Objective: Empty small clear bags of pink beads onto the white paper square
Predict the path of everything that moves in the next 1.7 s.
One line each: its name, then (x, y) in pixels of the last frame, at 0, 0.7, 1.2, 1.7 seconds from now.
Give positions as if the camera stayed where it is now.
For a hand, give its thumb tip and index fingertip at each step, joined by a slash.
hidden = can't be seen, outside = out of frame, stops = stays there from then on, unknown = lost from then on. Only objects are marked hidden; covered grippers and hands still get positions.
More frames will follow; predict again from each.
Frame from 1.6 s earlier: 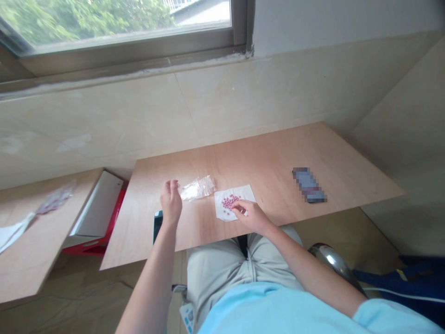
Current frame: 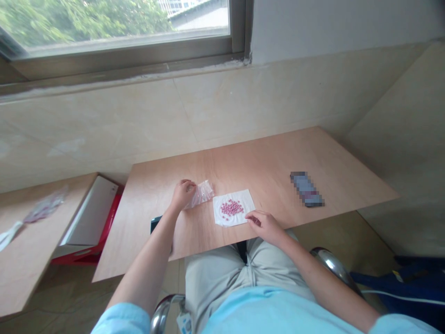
left hand: (195, 187)/(196, 185) (212, 239)/(219, 242) (205, 237)/(213, 235) (217, 239)/(221, 241)
right hand: (250, 220)/(246, 221) (254, 213)/(250, 212) (267, 208)/(263, 210) (259, 217)/(245, 217)

